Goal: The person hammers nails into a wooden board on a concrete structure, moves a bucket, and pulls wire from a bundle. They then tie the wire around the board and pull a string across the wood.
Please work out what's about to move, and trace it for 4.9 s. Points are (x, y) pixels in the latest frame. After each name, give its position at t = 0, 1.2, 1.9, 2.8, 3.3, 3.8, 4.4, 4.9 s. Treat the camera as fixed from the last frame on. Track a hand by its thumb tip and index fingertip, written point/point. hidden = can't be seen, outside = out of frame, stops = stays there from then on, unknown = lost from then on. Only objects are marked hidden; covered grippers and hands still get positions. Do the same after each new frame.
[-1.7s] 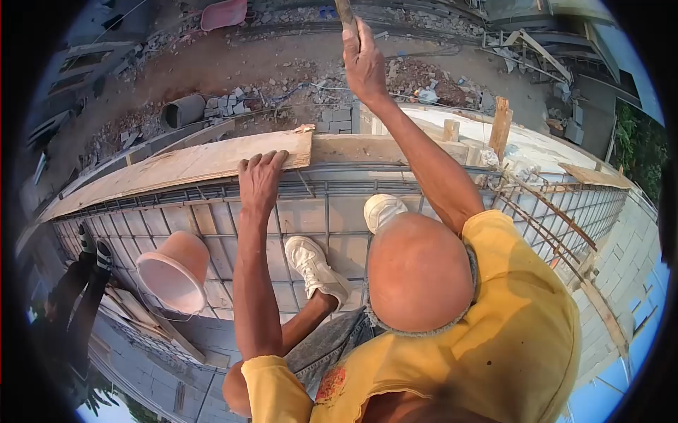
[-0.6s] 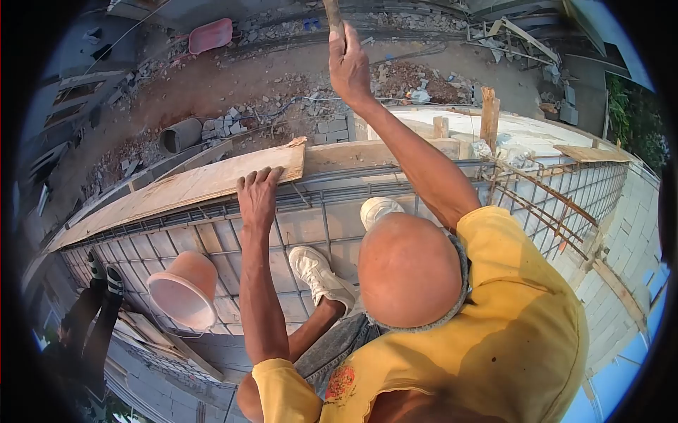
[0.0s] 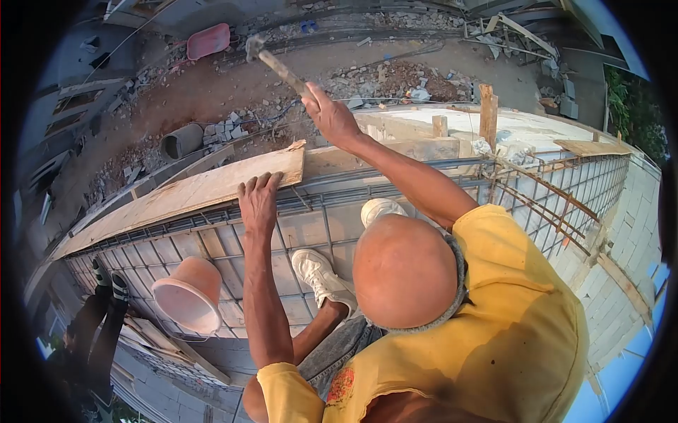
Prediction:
wooden-handled hammer: (280, 69) (314, 144) (302, 127) (347, 18) (315, 23) (315, 119) (313, 144) (316, 139)
left hand: (270, 192)/(278, 173) (268, 182)/(273, 168) (272, 193)/(276, 176) (278, 190)/(278, 177) (278, 187)/(276, 173) (275, 183)/(273, 171) (272, 179)/(271, 165) (269, 173)/(265, 160)
right hand: (305, 104)/(312, 90) (326, 137)/(328, 126) (320, 131)/(313, 121) (343, 45)/(353, 27) (326, 48)/(329, 32) (325, 127)/(322, 116) (329, 151)/(323, 137) (330, 150)/(329, 134)

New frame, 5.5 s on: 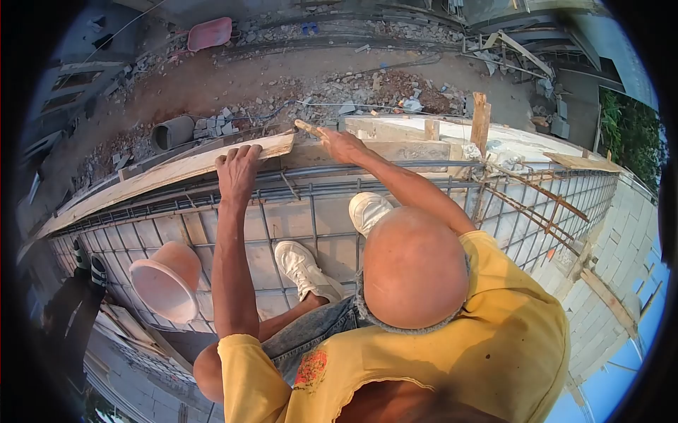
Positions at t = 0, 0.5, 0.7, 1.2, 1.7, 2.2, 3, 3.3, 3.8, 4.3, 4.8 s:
wooden-handled hammer: (309, 129) (314, 56) (353, 15) (327, 20) (305, 25) (301, 65) (300, 102) (304, 124) (313, 77) (320, 51) (328, 23)
left hand: (257, 161)/(255, 154) (259, 171)/(260, 156) (259, 170)/(259, 155) (260, 170)/(260, 157) (260, 170)/(259, 156) (260, 167)/(261, 155) (258, 191)/(249, 162) (259, 193)/(253, 159) (264, 170)/(252, 157) (270, 167)/(252, 151) (269, 167)/(252, 152)
right hand: (324, 143)/(320, 129) (329, 75)/(331, 63) (339, 32)/(356, 13) (352, 12)/outside (317, 40)/(317, 32) (318, 79)/(315, 66) (318, 118)/(315, 102) (316, 131)/(318, 119) (321, 94)/(326, 84) outside (343, 38)/(345, 30)

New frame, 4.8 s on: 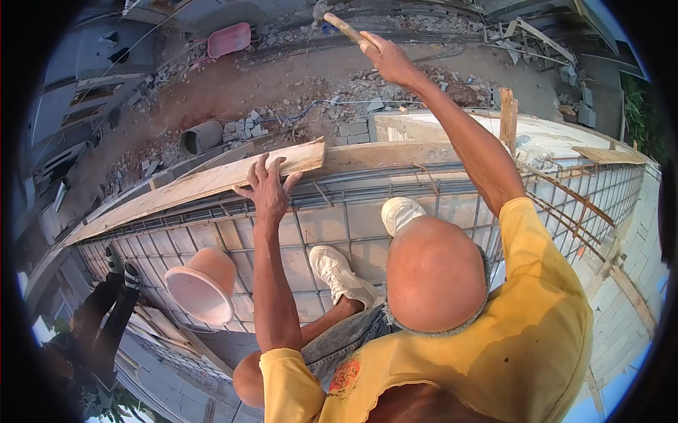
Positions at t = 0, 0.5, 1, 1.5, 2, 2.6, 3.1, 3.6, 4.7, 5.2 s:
wooden-handled hammer: (346, 30) (331, 114) (326, 141) (309, 72) (349, 18) (306, 37) (336, 15) hidden hidden (289, 21)
left hand: (300, 176)/(283, 162) (296, 171)/(280, 158) (301, 186)/(285, 175) (299, 190)/(288, 175) (298, 188)/(286, 175) (296, 189)/(287, 177) (296, 188)/(286, 175) (296, 189)/(286, 176) (293, 192)/(287, 177) (292, 195)/(287, 178)
right hand: (363, 44)/(364, 35) (347, 117)/(343, 104) (340, 142)/(335, 130) (329, 100)/(330, 81) (344, 33)/(357, 12) (318, 73)/(325, 49) (326, 15)/outside (318, 25)/(322, 3) (321, 21)/outside (312, 42)/(312, 25)

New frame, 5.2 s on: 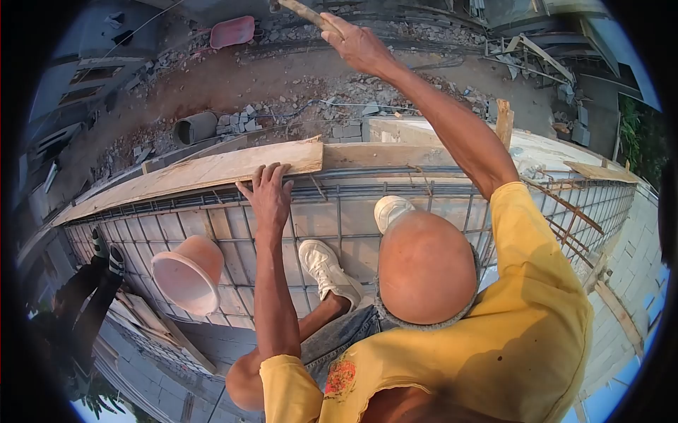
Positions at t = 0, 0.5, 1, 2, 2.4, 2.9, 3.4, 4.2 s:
wooden-handled hammer: (305, 13) (308, 70) (326, 129) (309, 79) (317, 51) (331, 10) (316, 89) (354, 9)
left hand: (288, 186)/(284, 168) (290, 181)/(285, 164) (285, 183)/(280, 164) (289, 184)/(283, 165) (290, 185)/(285, 166) (291, 179)/(288, 153) (303, 177)/(294, 162) (303, 178)/(294, 163)
right hand: (324, 36)/(326, 20) (329, 79)/(323, 67) (341, 135)/(339, 126) (330, 103)/(332, 86) (348, 11)/(356, 1) (341, 26)/(342, 15) (338, 97)/(330, 84) (349, 35)/(356, 18)

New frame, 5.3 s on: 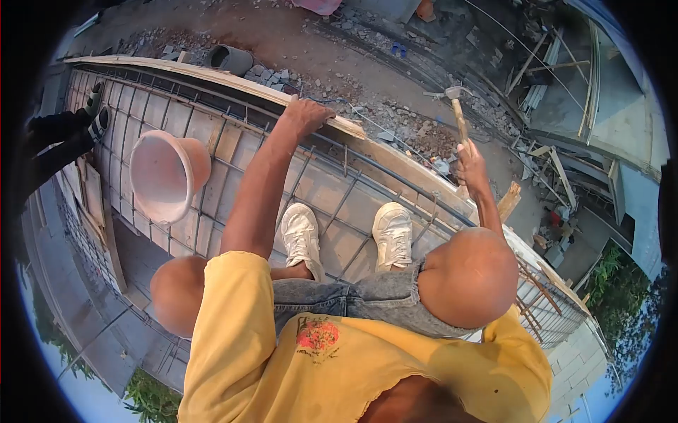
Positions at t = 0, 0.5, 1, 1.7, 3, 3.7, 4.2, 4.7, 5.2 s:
wooden-handled hammer: (460, 118) (450, 147) (414, 129) (382, 126) (393, 110) (388, 114) (402, 99) (462, 59) (460, 50)
left hand: (321, 125)/(328, 117) (325, 119)/(326, 121) (332, 127)/(334, 109) (339, 137)/(336, 120) (345, 125)/(345, 111) (345, 122)/(345, 108) (338, 134)/(340, 119) stops
right hand: (459, 145)/(462, 139) (454, 166)/(449, 166) (421, 153)/(425, 146) (391, 139)/(390, 127) (399, 123)/(398, 113) (398, 122)/(399, 112) (402, 114)/(408, 106) (453, 59)/(462, 55) (452, 59)/(462, 55)

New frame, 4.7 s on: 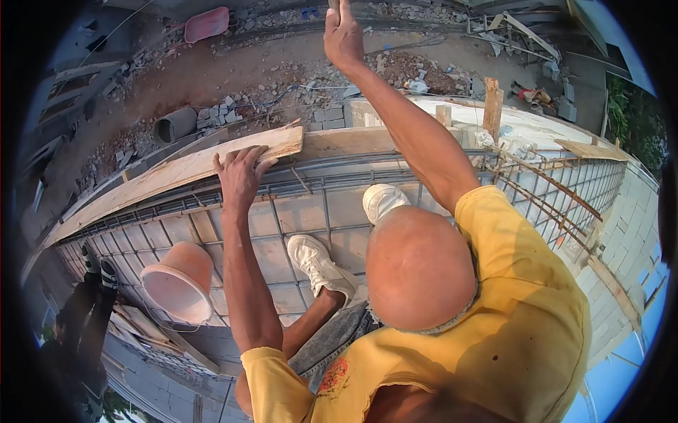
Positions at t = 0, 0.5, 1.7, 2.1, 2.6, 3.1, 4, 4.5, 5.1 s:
wooden-handled hammer: (334, 5) outside outside (294, 58) (309, 94) (311, 120) (302, 121) (306, 129) outside
right hand: (322, 14)/outside (322, 14)/outside outside (313, 70)/(310, 56) (321, 102)/(318, 91) (325, 126)/(324, 114) (320, 130)/(318, 117) (320, 138)/(319, 125) (317, 5)/outside

